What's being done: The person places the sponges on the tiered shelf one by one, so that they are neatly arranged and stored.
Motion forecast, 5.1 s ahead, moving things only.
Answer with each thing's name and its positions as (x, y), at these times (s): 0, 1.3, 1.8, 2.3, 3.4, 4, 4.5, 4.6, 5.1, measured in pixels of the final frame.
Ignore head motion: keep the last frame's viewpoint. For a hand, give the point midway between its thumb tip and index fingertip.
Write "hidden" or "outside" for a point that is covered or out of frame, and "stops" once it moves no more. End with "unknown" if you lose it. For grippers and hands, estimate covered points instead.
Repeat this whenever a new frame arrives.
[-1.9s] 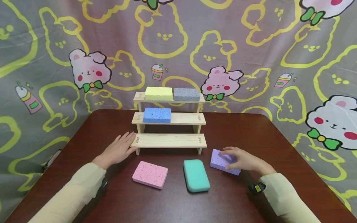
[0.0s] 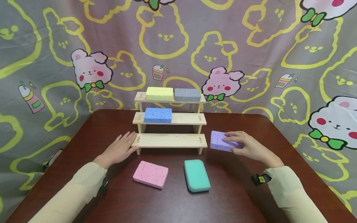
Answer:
purple sponge: (225, 141) (204, 119) (194, 115) (189, 115) stops
right hand: (227, 146) (206, 123) (196, 118) (190, 118) (188, 118) (189, 118) (196, 119) (197, 120) (201, 132)

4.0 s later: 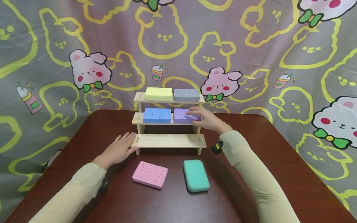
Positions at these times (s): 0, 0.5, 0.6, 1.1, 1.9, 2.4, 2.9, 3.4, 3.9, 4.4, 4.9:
teal sponge: (196, 175) (196, 175) (196, 175) (196, 175) (196, 175) (196, 175) (196, 175) (193, 171) (193, 170) (191, 166) (187, 153)
right hand: (188, 118) (195, 119) (196, 120) (200, 132) (196, 160) (195, 173) (192, 181) (193, 179) (195, 177) (195, 171) (190, 158)

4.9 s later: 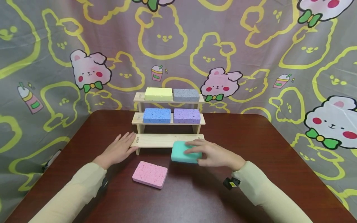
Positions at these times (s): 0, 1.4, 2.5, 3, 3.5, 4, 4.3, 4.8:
teal sponge: (187, 152) (159, 138) (156, 138) stops
right hand: (190, 158) (162, 142) (158, 141) (158, 141) (157, 151) (157, 167) (155, 178) (155, 186)

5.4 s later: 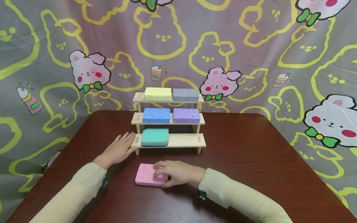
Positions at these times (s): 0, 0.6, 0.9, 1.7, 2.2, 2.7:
pink sponge: (152, 175) (160, 166) (167, 159) (186, 138) stops
right hand: (159, 184) (167, 172) (173, 165) (190, 145) (191, 143) (190, 143)

